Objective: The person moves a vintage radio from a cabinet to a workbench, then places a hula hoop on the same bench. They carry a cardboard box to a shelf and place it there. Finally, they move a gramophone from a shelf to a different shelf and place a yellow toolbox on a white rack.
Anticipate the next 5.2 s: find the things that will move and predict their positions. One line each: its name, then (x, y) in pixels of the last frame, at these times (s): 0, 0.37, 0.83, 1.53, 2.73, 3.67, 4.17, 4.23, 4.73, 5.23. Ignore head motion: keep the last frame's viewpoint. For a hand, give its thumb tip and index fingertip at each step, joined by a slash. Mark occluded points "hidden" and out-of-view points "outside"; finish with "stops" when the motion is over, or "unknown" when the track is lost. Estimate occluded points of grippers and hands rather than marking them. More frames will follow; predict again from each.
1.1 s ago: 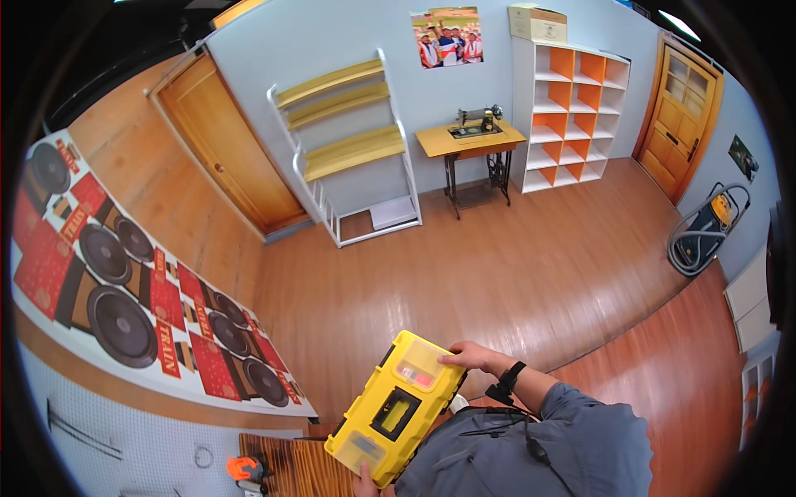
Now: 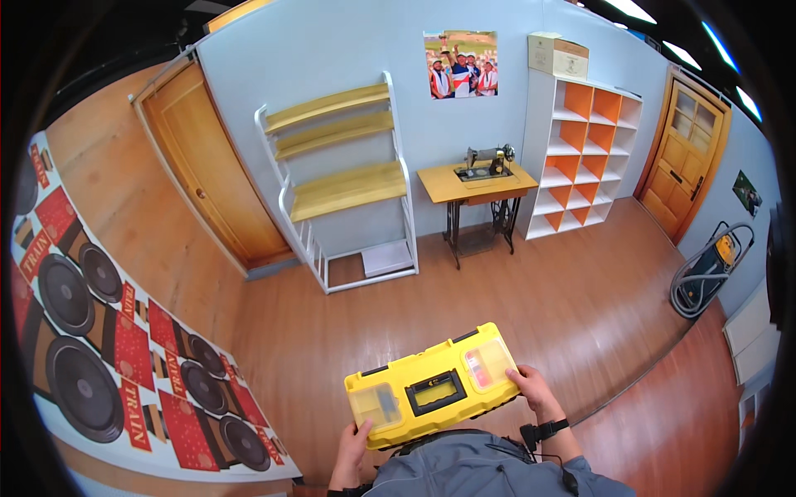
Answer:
yellow and black toolbox: (433, 389) (390, 331) (369, 261) (360, 190) (321, 87) (328, 96) stops
left hand: (368, 420)/(371, 421) (333, 364)/(334, 362) (327, 297)/(320, 292) (327, 214)/(314, 210) (286, 104)/(283, 103) (292, 122)/(281, 123) (294, 118)/(283, 119) (293, 118)/(282, 120) (299, 116)/(288, 118) (307, 115)/(294, 112)
right hand: (509, 371)/(508, 371) (452, 317)/(456, 319) (423, 245)/(424, 249) (411, 183)/(411, 188) (366, 81)/(364, 83) (352, 100)/(362, 93) (353, 101)/(363, 92) (353, 101)/(363, 92) (369, 123)/(374, 110) (424, 294)/(427, 300)

